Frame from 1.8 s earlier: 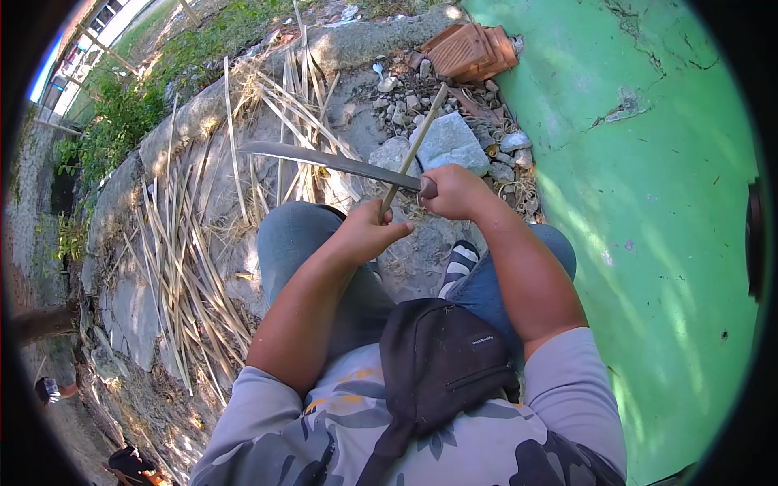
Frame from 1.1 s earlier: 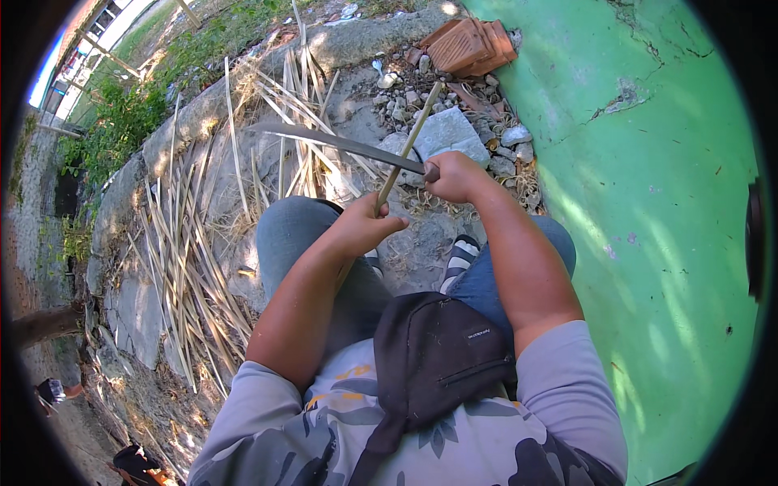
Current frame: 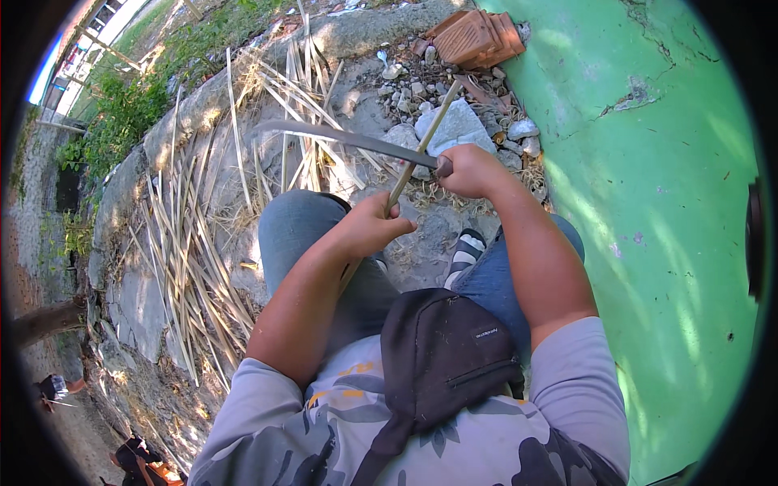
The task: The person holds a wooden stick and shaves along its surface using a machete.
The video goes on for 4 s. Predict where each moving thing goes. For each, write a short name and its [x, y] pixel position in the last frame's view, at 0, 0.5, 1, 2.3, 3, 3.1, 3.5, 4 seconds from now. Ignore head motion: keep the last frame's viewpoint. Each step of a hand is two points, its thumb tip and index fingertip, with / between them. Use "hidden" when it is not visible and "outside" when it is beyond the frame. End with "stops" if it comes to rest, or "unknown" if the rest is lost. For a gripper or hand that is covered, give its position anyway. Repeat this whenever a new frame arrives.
machete: [365, 142] [373, 122] [380, 111] [381, 122] [392, 121] [408, 88] [398, 106] [369, 146]
thin wooden stick: [406, 174] [405, 168] [402, 171] [397, 155] [402, 155] [401, 155] [401, 160] [398, 165]
left hand: [413, 226]/[391, 218] [411, 226]/[390, 218] [410, 226]/[387, 220] [406, 208]/[386, 207] stops
right hand: [448, 182]/[442, 175] [447, 172]/[442, 166] [452, 168]/[451, 163] [466, 158]/[471, 152] [473, 156]/[476, 150] [480, 147]/[483, 143] [479, 157]/[480, 148] [459, 161]/[459, 152]

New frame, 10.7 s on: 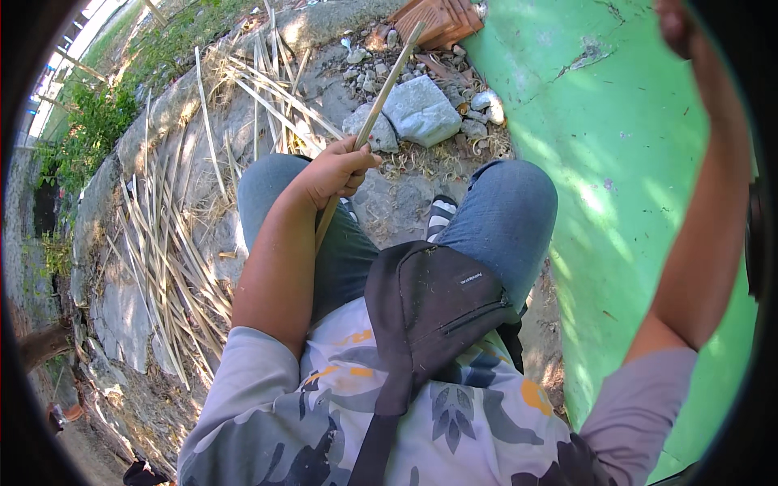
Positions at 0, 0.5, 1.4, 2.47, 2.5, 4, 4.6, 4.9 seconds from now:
machete: [675, 29] [330, 112] [319, 120] [317, 125] [316, 124] [337, 95] [318, 120] [317, 113]
left hand: [378, 162]/[364, 155] [372, 173]/[363, 157] [372, 178]/[364, 160] [372, 181]/[365, 161] [371, 181]/[364, 162] [372, 186]/[365, 165] stops
right hand: [606, 1]/[617, 18] [416, 144]/[420, 134] [404, 151]/[409, 142] [405, 154]/[406, 143] [405, 154]/[406, 143] [411, 144]/[409, 136] [408, 149]/[409, 141] [406, 150]/[407, 141]

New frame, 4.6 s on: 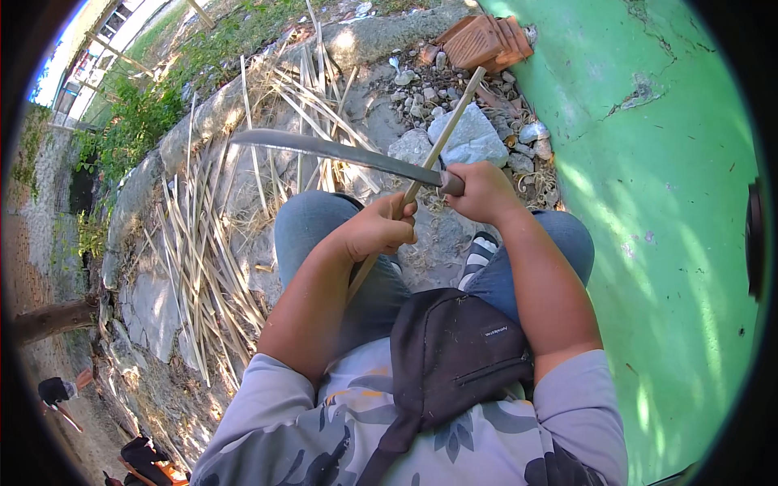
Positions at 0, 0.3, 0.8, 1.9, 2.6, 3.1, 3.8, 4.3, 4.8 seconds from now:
machete: [359, 156] [358, 149] [369, 143] [373, 125] [422, 92] [429, 82] [487, 46] [384, 99] [362, 157]
thin wooden stick: [415, 188] [410, 186] [413, 181] [415, 179] [418, 181] [414, 181] [419, 180] [399, 178] [394, 186]
left hand: [412, 236]/[407, 212] [408, 235]/[404, 212] [405, 236]/[404, 211] [409, 236]/[403, 212] [404, 240]/[403, 214] [404, 240]/[401, 217] [411, 198]/[415, 209] [393, 192]/[401, 203] [389, 193]/[401, 203]
right hand: [449, 192]/[450, 183] [447, 193]/[448, 183] [454, 188]/[455, 179] [453, 182]/[456, 175] [471, 166]/[472, 159] [472, 161]/[474, 154] [493, 134]/[504, 135] [462, 157]/[474, 150] [446, 183]/[452, 169]

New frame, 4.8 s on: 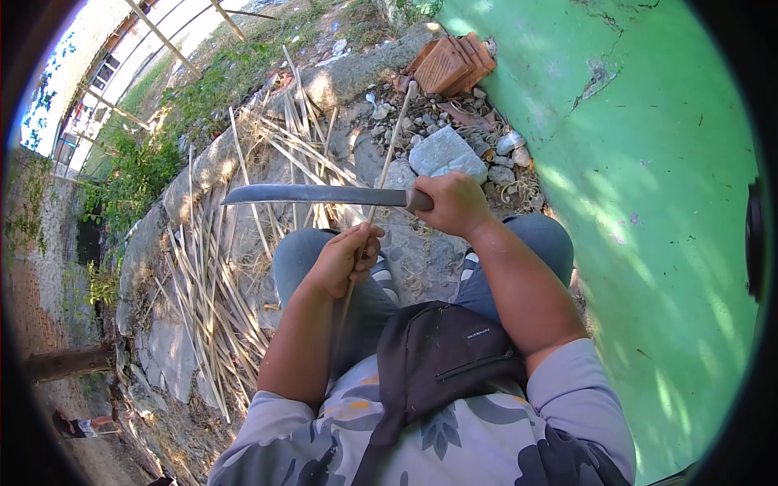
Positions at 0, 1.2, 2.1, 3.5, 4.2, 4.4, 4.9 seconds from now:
machete: [340, 194] [349, 200] [364, 170] [366, 177] [360, 198] [393, 143] [393, 140]
thin wooden stick: [371, 216] [383, 227] [387, 221] [391, 218] stops
left hand: [367, 223]/[380, 231] [396, 261]/[386, 250] [402, 261]/[386, 249] [381, 231]/[385, 253] [407, 250]/[386, 259] stops
right hand: [419, 207]/[422, 193] [423, 217]/[425, 209] [426, 214]/[427, 206] [440, 201]/[441, 193] [440, 212]/[440, 202] [448, 196]/[448, 189] [450, 197]/[449, 187]

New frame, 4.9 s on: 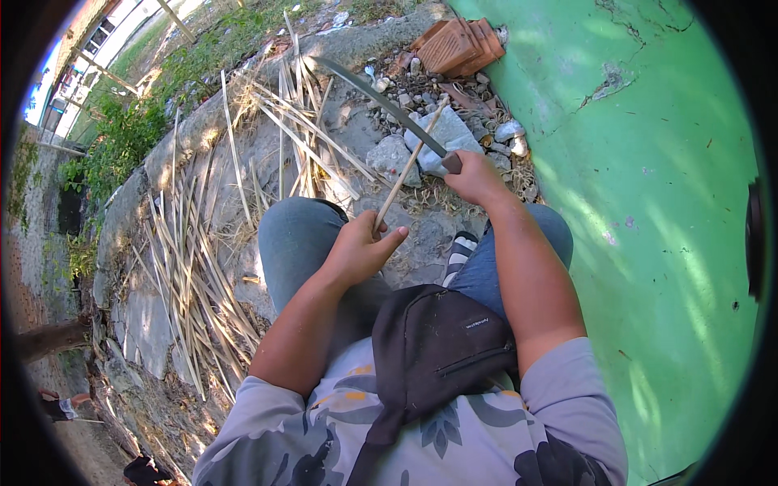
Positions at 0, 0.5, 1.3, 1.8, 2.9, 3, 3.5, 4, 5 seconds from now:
machete: [395, 113] [367, 137] [386, 123] [372, 132] [354, 145] [343, 159] [356, 157] [370, 130] [347, 158]
left hand: [405, 231]/[379, 236] [402, 228]/[379, 235] [400, 231]/[380, 236] [406, 233]/[378, 235] [398, 224]/[368, 225] [400, 226]/[370, 225] stops
right hand: [449, 177]/[448, 167] [437, 190]/[435, 181] [437, 182]/[438, 175] [442, 185]/[445, 178] [421, 193]/[423, 185] [423, 195]/[424, 187] [427, 195]/[428, 189] [426, 189]/[427, 182] [422, 196]/[423, 189]

